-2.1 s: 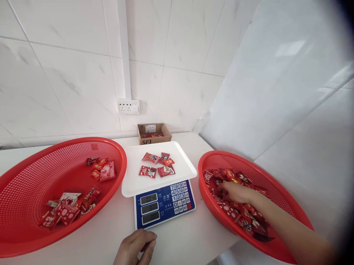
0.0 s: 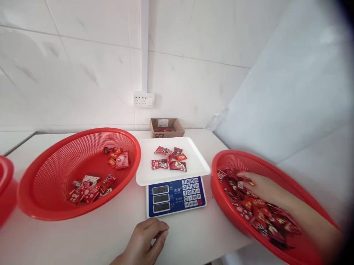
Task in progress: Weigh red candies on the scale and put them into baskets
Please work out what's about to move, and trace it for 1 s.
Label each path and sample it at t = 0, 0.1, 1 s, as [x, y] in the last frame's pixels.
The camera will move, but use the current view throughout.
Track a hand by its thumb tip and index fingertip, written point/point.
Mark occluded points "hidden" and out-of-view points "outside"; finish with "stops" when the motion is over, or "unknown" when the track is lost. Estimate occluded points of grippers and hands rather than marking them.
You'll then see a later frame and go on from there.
right hand: [241, 180]/[235, 176] [240, 185]/[235, 183] [231, 156]/[225, 152]

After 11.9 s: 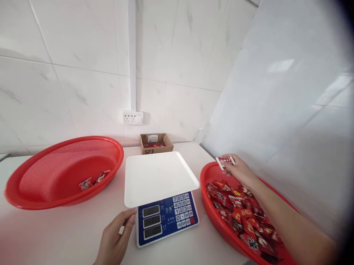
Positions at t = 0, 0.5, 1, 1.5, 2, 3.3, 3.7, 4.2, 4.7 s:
red and white candy packet: [225, 161] [167, 168] stops
red candy packet with white logo: hidden hidden hidden [218, 158] [159, 183] stops
orange-red candy packet: hidden hidden hidden hidden [182, 175] [171, 182] stops
right hand: [220, 161]/[220, 158] [193, 166]/[190, 161] unknown

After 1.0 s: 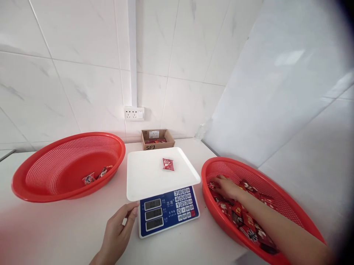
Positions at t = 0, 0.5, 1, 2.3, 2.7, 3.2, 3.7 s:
red candy packet with white logo: hidden [219, 154] [160, 178] stops
orange-red candy packet: hidden hidden [183, 170] [172, 178] stops

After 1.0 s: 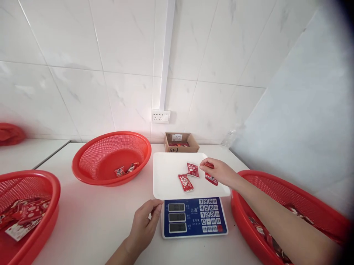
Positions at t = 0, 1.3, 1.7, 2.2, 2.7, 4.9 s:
orange-red candy packet: [211, 177] [198, 183] stops
right hand: [200, 167]/[201, 169] [265, 183]/[264, 180] [276, 211]/[271, 201] [273, 194]/[269, 193] [251, 196]/[257, 193] [249, 178]/[245, 175]

